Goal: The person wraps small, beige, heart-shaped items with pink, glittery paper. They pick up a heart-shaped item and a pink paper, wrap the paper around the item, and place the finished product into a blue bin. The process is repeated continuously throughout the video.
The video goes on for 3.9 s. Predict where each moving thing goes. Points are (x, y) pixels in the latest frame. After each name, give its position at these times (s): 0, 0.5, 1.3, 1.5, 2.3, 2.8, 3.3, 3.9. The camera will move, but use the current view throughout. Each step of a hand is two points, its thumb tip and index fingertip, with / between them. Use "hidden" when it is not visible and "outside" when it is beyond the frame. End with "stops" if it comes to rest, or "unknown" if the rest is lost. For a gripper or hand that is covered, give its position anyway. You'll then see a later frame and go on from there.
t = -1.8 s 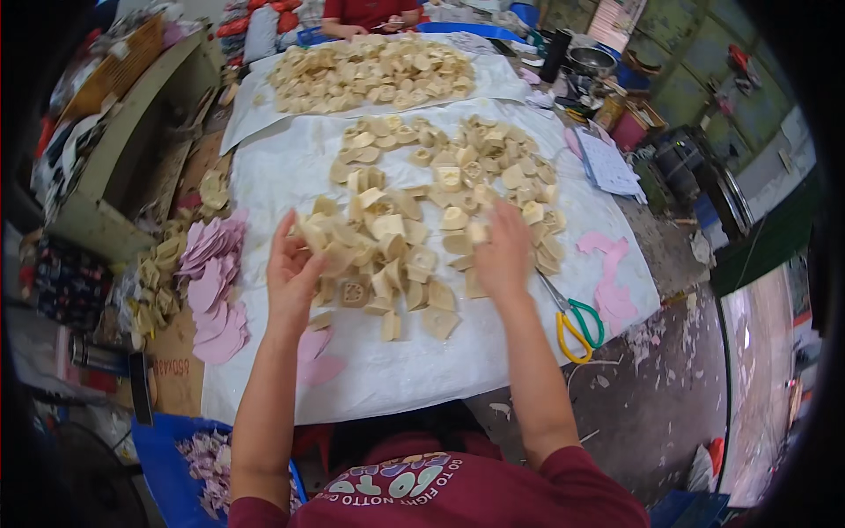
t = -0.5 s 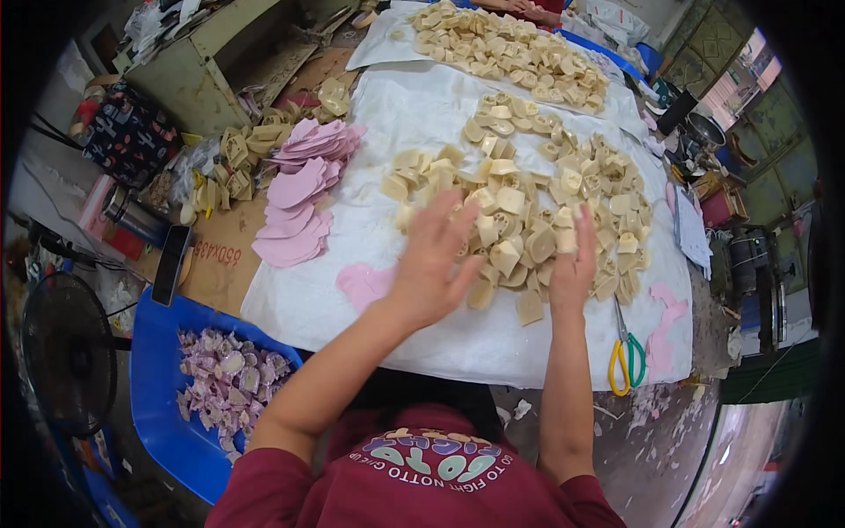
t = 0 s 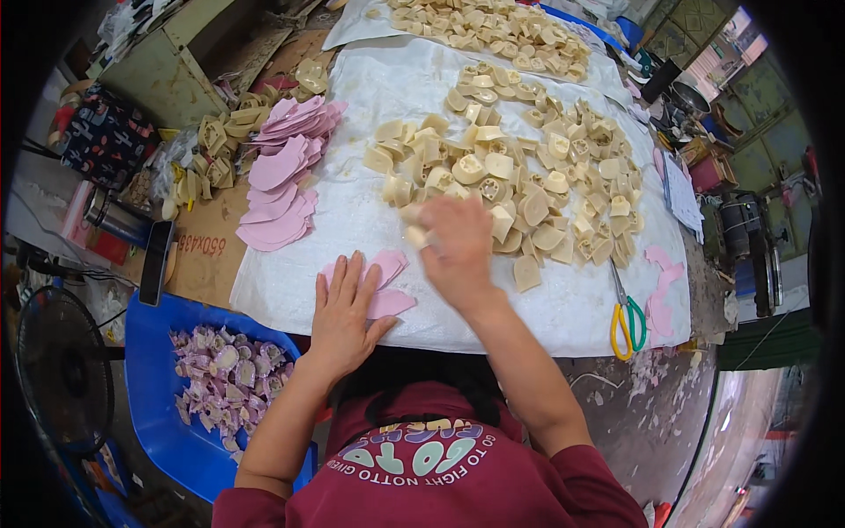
beige plastic piece: hidden hidden hidden hidden (478, 264) (391, 302) (410, 324) (446, 312)
pink glitter paper strip: (387, 302) (347, 289) (350, 281) (352, 278) (394, 286) (404, 239) (413, 256) (407, 283)
left hand: (388, 321)/(373, 267) (336, 325)/(305, 278) (350, 346)/(349, 328) (368, 329)/(365, 308) (364, 280)/(381, 268) (370, 242)/(391, 230) (380, 248)/(395, 237) (389, 276)/(424, 257)
right hand: (426, 241)/(421, 215) (383, 307)/(369, 279) (383, 293)/(376, 271) (383, 287)/(375, 269) (484, 277)/(467, 255) (408, 327)/(397, 287) (431, 341)/(414, 310) (460, 320)/(474, 295)

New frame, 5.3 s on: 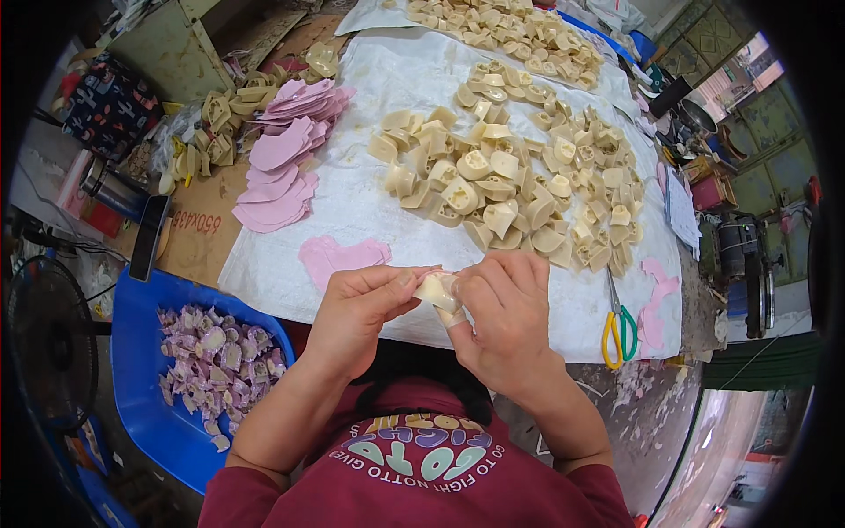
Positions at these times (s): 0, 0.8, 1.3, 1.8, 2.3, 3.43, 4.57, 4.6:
beige plastic piece: (437, 290) (432, 289) (445, 270) (421, 273) (437, 300) (438, 290) (422, 274) (423, 273)
pink glitter paper strip: (425, 275) (420, 302) (427, 282) (445, 268) (457, 287) (453, 287) (410, 267) (411, 266)
left hand: (410, 274)/(431, 276) (428, 279)/(443, 250) (425, 259)/(433, 254) (411, 295)/(409, 277) (417, 319)/(427, 309) (438, 277)/(432, 266) (393, 249)/(424, 227) (393, 252)/(428, 228)
right hand: (461, 313)/(459, 289) (444, 304)/(450, 288) (442, 284)/(453, 269) (436, 299)/(457, 237) (486, 298)/(464, 276) (462, 284)/(450, 266) (444, 281)/(448, 231) (442, 280)/(443, 227)

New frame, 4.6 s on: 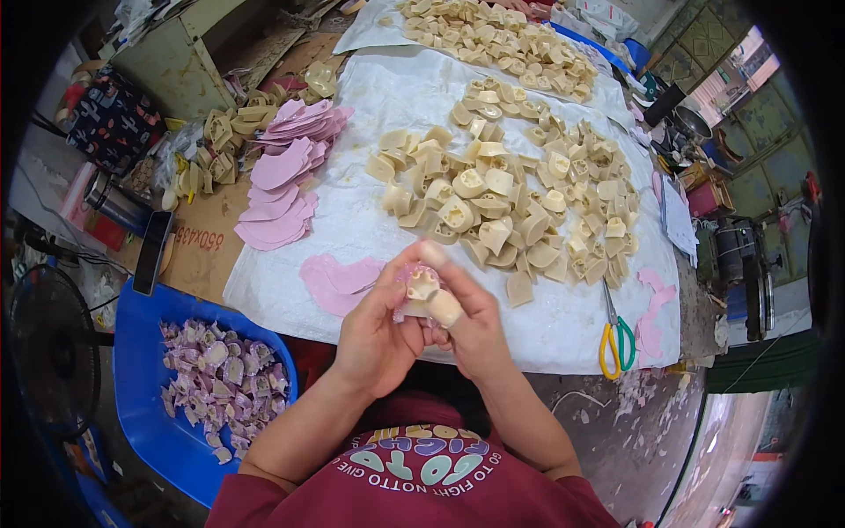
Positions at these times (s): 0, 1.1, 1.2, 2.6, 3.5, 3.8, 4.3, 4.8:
beige plastic piece: (420, 292) (434, 300) (431, 302) (441, 302) (434, 281) (443, 286) (445, 305) (451, 308)
pink glitter paper strip: (408, 285) (424, 296) (425, 302) (441, 286) (432, 278) (443, 276) (450, 290) (454, 300)
left hand: (391, 272)/(425, 248) (434, 322)/(408, 230) (441, 332)/(405, 229) (436, 319)/(432, 285) (446, 295)/(417, 275) (432, 289)/(435, 246) (432, 297)/(448, 259) (443, 304)/(457, 271)
right hand: (439, 298)/(439, 246) (439, 317)/(424, 269) (436, 316)/(420, 273) (464, 288)/(453, 280) (457, 281)/(445, 257) (465, 283)/(450, 263) (455, 312)/(450, 319) (452, 317)/(456, 327)

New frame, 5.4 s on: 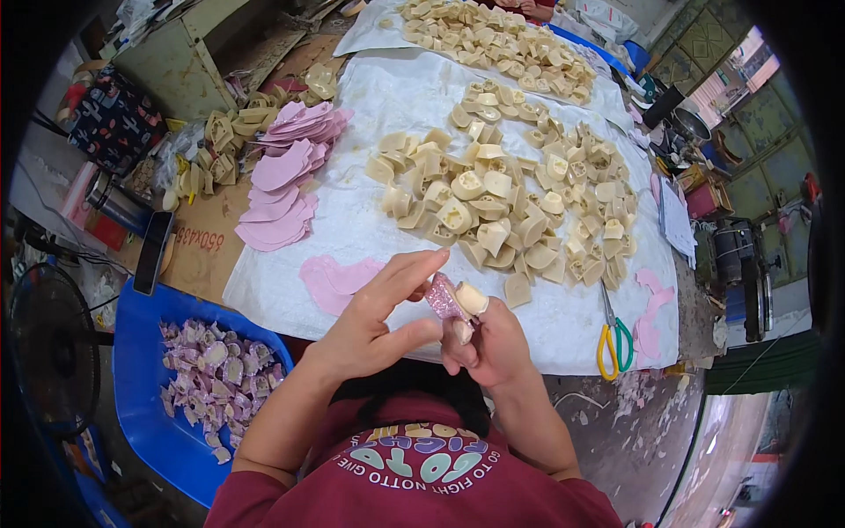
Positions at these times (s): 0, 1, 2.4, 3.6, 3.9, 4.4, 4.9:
beige plastic piece: (449, 304) (422, 290) hidden hidden hidden hidden hidden
beige plastic piece: (518, 290) (518, 290) (518, 290) (421, 306) (421, 315) (427, 319) (430, 303)
pink glitter paper strip: (442, 298) (411, 279) hidden hidden hidden hidden hidden
pink glitter paper strip: (350, 277) (350, 277) (382, 300) (395, 273) (392, 282) (393, 288) (415, 289)
left hand: (435, 306)/(447, 275) (405, 291)/(406, 286) (392, 292)/(407, 297) (378, 257)/(399, 248) (380, 277)/(414, 261) (383, 281)/(417, 265) (396, 292)/(415, 288)
right hand: (469, 290)/(445, 327) (436, 295)/(431, 288) (424, 323)/(418, 305) (425, 322)/(437, 291) (434, 323)/(443, 299) (440, 325)/(448, 303) (451, 325)/(449, 303)

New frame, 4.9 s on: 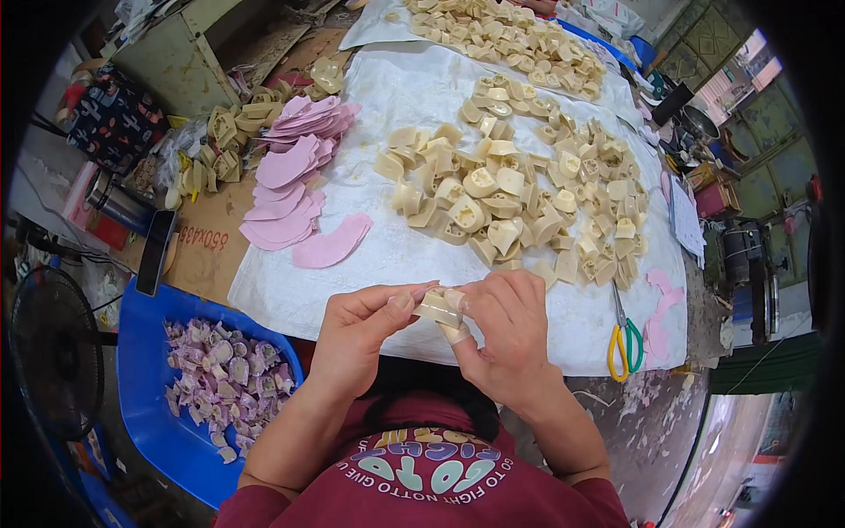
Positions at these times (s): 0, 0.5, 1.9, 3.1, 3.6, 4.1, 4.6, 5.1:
beige plastic piece: (442, 306) (444, 319) (421, 326) (445, 318) (453, 338) (455, 340) (442, 333) (443, 326)
pink glitter paper strip: (426, 292) (427, 317) (457, 311) (432, 311) (457, 358) (465, 356) (459, 338) (427, 322)
left hand: (407, 295)/(426, 290) (426, 316)/(433, 292) (409, 334)/(410, 325) (427, 328)/(437, 321) (433, 345)/(449, 342) (437, 342)/(449, 337) (437, 325)/(435, 314) (441, 324)/(439, 315)
right hand: (464, 329)/(463, 306) (468, 334)/(464, 315) (474, 334)/(513, 250) (453, 339)/(458, 308) (475, 338)/(462, 321) (471, 336)/(458, 321) (473, 339)/(461, 319) (462, 325)/(467, 317)

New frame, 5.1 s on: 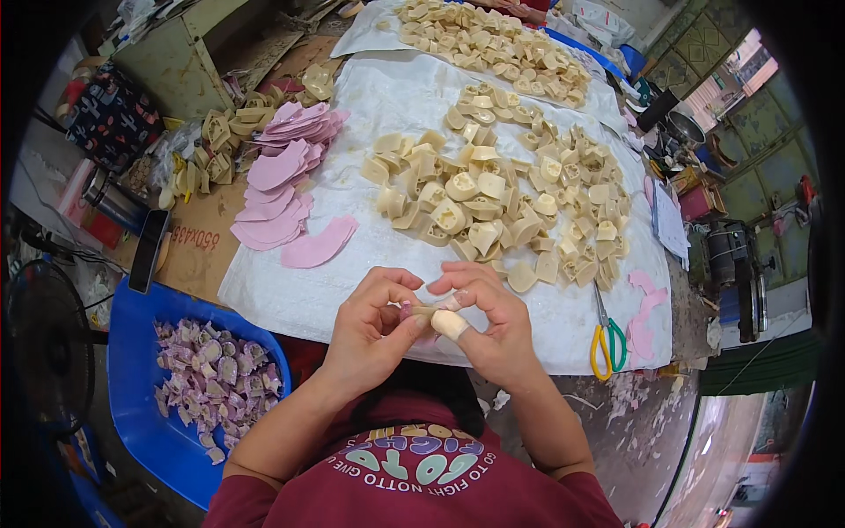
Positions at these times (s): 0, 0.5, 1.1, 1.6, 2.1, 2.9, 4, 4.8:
beige plastic piece: (424, 319) (409, 303) (415, 319) (429, 310) (421, 315) (420, 316) (428, 314) (428, 290)
pink glitter paper strip: (408, 314) (393, 311) (420, 337) (413, 306) (417, 313) (416, 316) (430, 298) (425, 281)
left hand: (423, 319)/(421, 310) (383, 280)/(418, 264) (403, 283)/(414, 254) (412, 303)/(414, 255) (423, 339)/(389, 243) (430, 348)/(392, 247) (432, 328)/(419, 292) (442, 304)/(412, 284)
right hand: (442, 320)/(447, 311) (420, 337)/(424, 307) (424, 302)/(405, 277) (420, 335)/(418, 271) (426, 312)/(406, 280) (447, 297)/(421, 277) (454, 294)/(439, 283) (453, 279)/(439, 258)

